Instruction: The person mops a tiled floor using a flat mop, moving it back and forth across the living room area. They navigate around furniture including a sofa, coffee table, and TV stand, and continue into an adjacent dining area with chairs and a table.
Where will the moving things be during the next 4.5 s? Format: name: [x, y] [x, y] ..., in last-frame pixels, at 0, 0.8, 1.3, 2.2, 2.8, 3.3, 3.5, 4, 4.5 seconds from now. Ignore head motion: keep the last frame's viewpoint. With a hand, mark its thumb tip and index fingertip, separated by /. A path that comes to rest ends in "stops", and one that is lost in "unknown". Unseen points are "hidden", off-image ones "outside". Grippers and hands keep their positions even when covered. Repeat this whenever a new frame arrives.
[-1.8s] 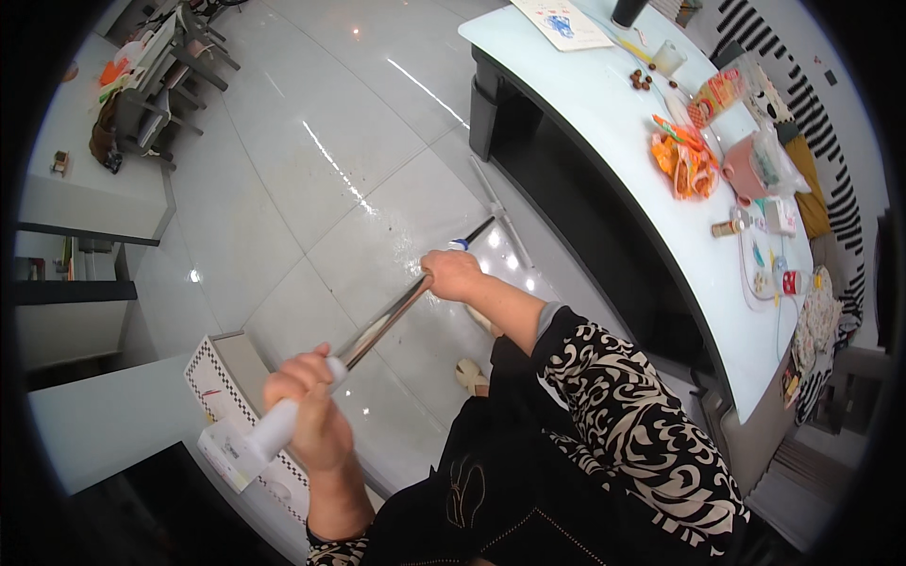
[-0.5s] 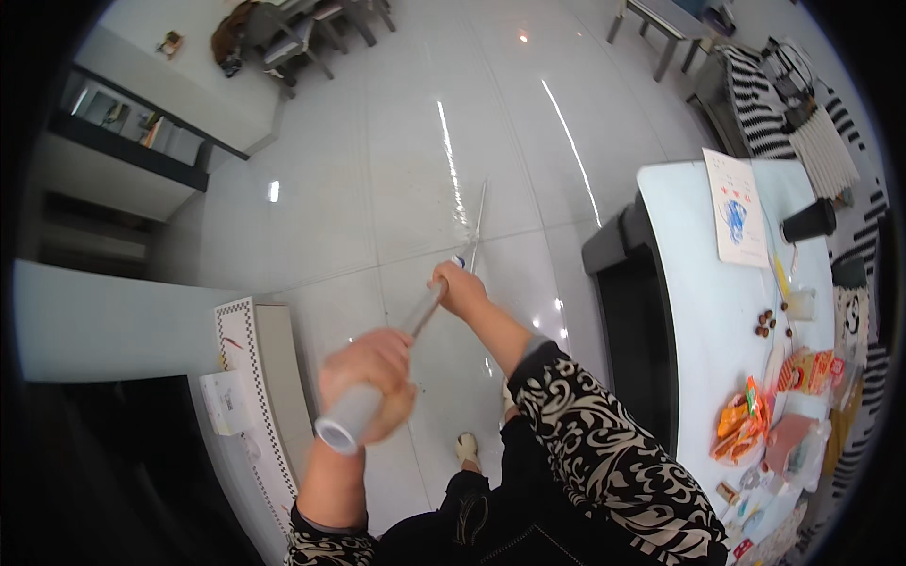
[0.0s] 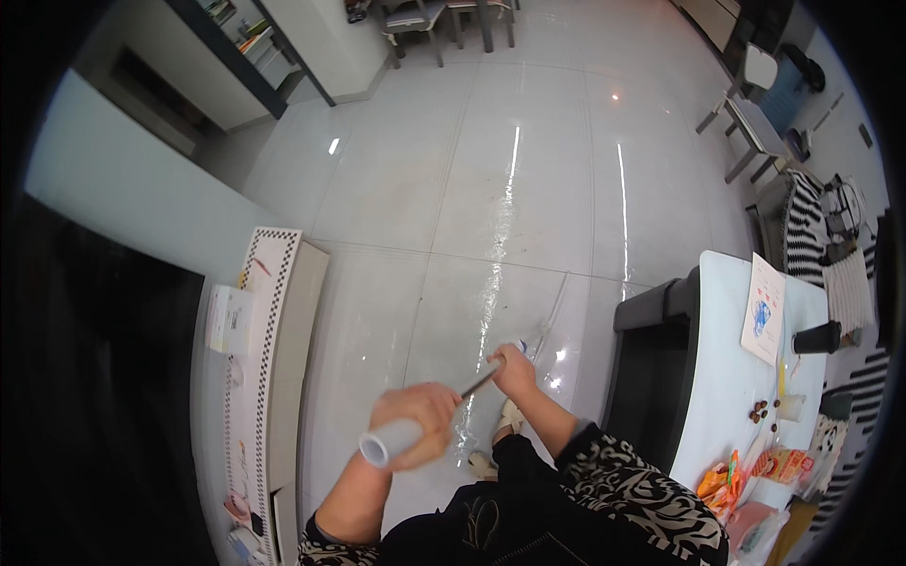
long-handled floor squeegee mop: [484, 379] [460, 482] [428, 521] [376, 414] [499, 378] [414, 334] [393, 385] [341, 443] [351, 338]
left hand: [451, 434]/[432, 437] [437, 449]/[450, 447] [424, 506]/[431, 506] [374, 396]/[378, 400] [502, 372]/[501, 372] [414, 311]/[417, 315] [399, 369]/[399, 369] [349, 442]/[354, 439] [360, 326]/[365, 329]
right hand: [496, 364]/[497, 356] [504, 522]/[501, 513] [434, 528]/[426, 526] [430, 418]/[422, 417] [528, 330]/[515, 327] [475, 335]/[466, 326] [424, 332]/[423, 321] [336, 415]/[331, 415] [360, 300]/[359, 294]

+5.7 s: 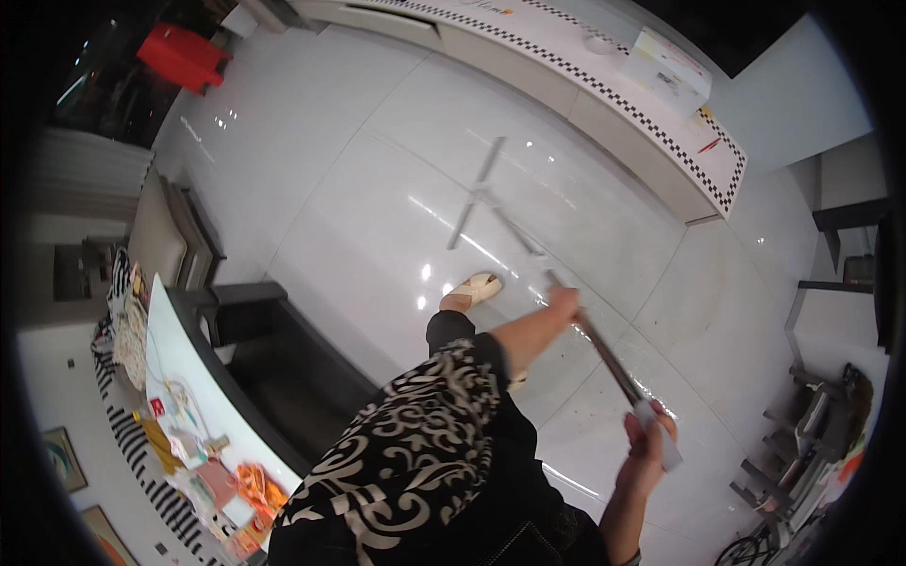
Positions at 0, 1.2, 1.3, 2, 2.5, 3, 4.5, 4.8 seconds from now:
long-handled floor squeegee mop: [583, 324] [546, 408] [586, 405] [307, 283] [327, 265] [546, 293] [676, 478] [736, 391]
left hand: [575, 289]/[569, 289] [545, 380]/[543, 382] [593, 375]/[591, 372] [321, 268]/[325, 273] [343, 258]/[346, 259] [558, 275]/[558, 276] [699, 497]/[710, 489] [779, 383]/[785, 375]
right hand: [656, 421]/[660, 414] [632, 504]/[638, 496] [661, 523]/[669, 512] [327, 312]/[323, 301] [347, 276]/[346, 268] [605, 429]/[615, 417] [655, 463]/[656, 473] [704, 386]/[695, 398]

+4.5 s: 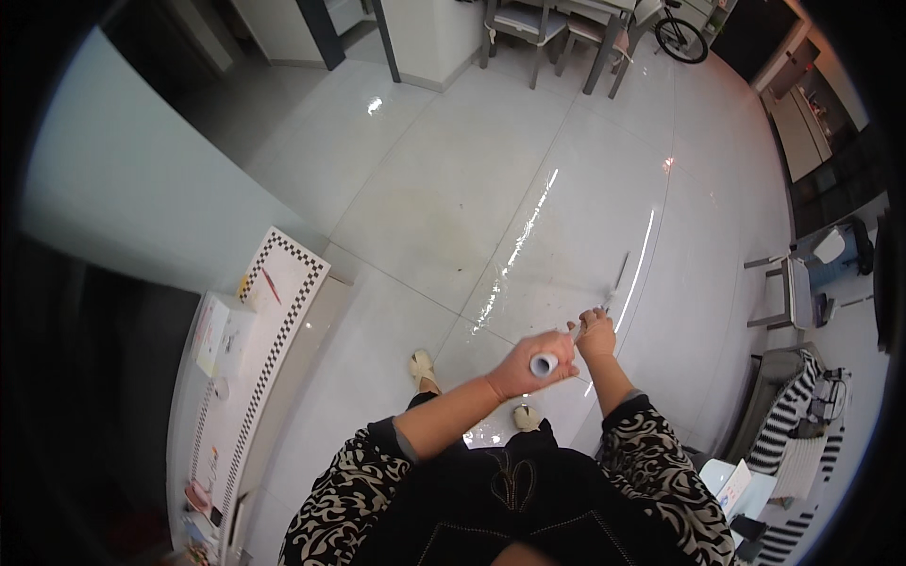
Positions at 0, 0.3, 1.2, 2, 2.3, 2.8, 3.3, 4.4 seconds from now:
long-handled floor squeegee mop: [575, 337] [472, 281] [465, 156] [427, 92] [422, 71] [489, 109] [417, 57] [370, 160]
left hand: [574, 372]/[562, 368] [432, 287]/[419, 286] [424, 159]/[413, 154] [415, 84]/[409, 83] [407, 59]/[397, 57] [461, 82]/[455, 81] [420, 23]/[404, 22] [312, 147]/[300, 145]
right hand: [574, 322]/[586, 313] [485, 283]/[501, 286] [481, 171]/[488, 167] [430, 116]/[429, 111] [422, 103]/[422, 96] [504, 140]/[505, 136] [410, 90]/[414, 90] [379, 182]/[387, 179]

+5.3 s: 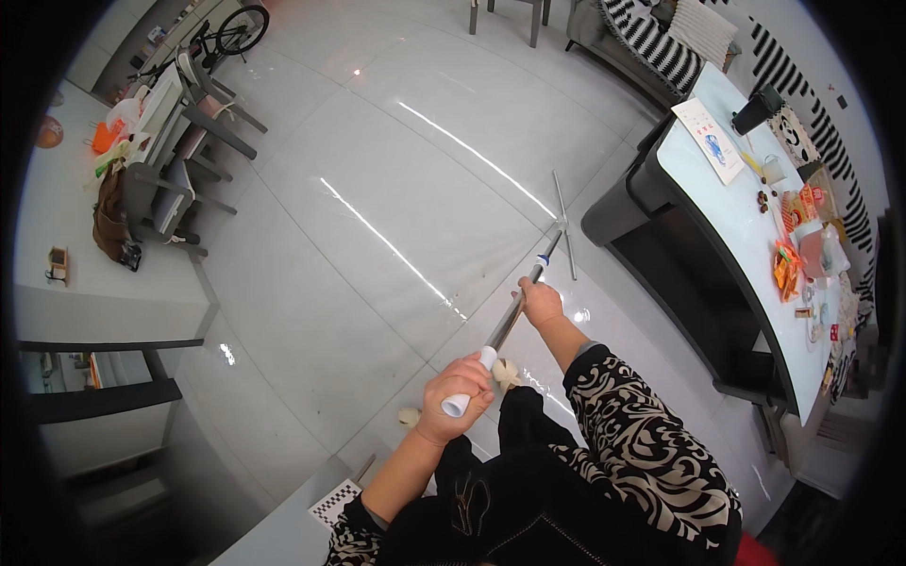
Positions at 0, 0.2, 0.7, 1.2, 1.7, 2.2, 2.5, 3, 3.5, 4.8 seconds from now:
long-handled floor squeegee mop: [515, 308] [469, 320] [453, 393] [557, 422] [373, 465] [418, 536] [548, 515] [448, 527] [348, 517] [500, 373]
left hand: [490, 393]/[477, 396] [439, 409]/[427, 418] outside [515, 484]/[503, 478] [287, 552]/[276, 550] outside outside outside outside [432, 462]/[404, 463]
right hand: [518, 298]/[523, 287] [472, 307]/[474, 301] [445, 383]/[449, 370] [574, 397]/[578, 391] [387, 444]/[390, 435] [407, 504]/[408, 497] [551, 490]/[557, 483] [449, 493]/[456, 486] [342, 479]/[343, 473] [492, 363]/[500, 357]

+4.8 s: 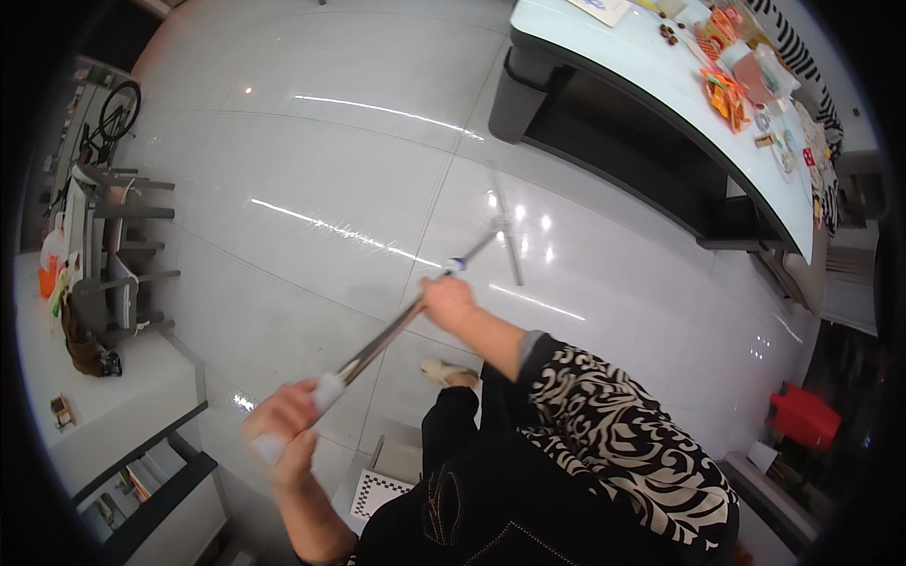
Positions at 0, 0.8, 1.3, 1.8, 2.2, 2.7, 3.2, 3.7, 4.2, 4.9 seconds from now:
long-handled floor squeegee mop: [409, 314] [347, 197] [278, 186] [223, 287] [275, 292] [236, 442] [279, 433] [229, 469] [203, 327] [169, 339]
left hand: [319, 437]/[299, 445] [274, 303]/[255, 315] [222, 254]/[208, 264] [162, 397]/[160, 422] [244, 392]/[238, 405] [244, 537]/[247, 551] [267, 530]/[261, 535] [233, 546]/[235, 557] [186, 422]/[185, 432] [130, 407]/[133, 419]
right hand: [425, 304]/[431, 294] [393, 185]/[391, 176] [317, 190]/[315, 180] [278, 289]/[268, 281] [320, 267]/[315, 260] [270, 421]/[264, 418] [325, 396]/[318, 386] [261, 447]/[256, 442] [246, 294]/[242, 287] [209, 335]/[208, 332]

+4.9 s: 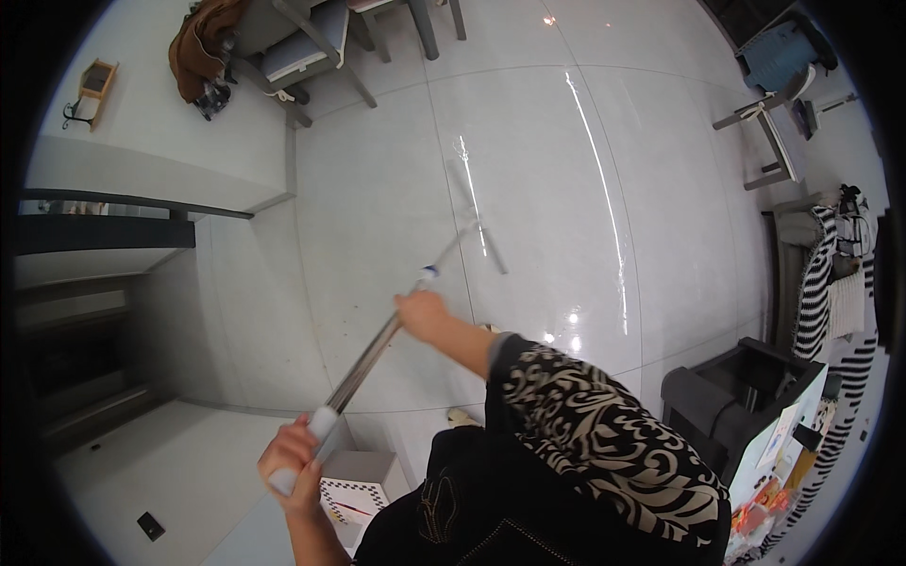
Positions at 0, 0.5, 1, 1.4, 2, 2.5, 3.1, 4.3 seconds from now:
long-handled floor squeegee mop: [392, 325] [411, 280] [355, 238] [232, 303] [256, 273] [235, 218] [238, 237] [250, 145]
left hand: [322, 466]/[308, 474] [329, 423]/[314, 429] [267, 328]/[258, 334] [172, 389]/[167, 406] [208, 355]/[202, 365] [176, 297]/[173, 314] [160, 297]/[157, 314] [200, 170]/[190, 181]
right hand: [404, 315]/[405, 309] [435, 271]/[436, 265] [393, 239]/[394, 232] [272, 308]/[271, 300] [299, 262]/[298, 257] [279, 214]/[280, 213] [280, 250]/[281, 250] [294, 152]/[290, 151]

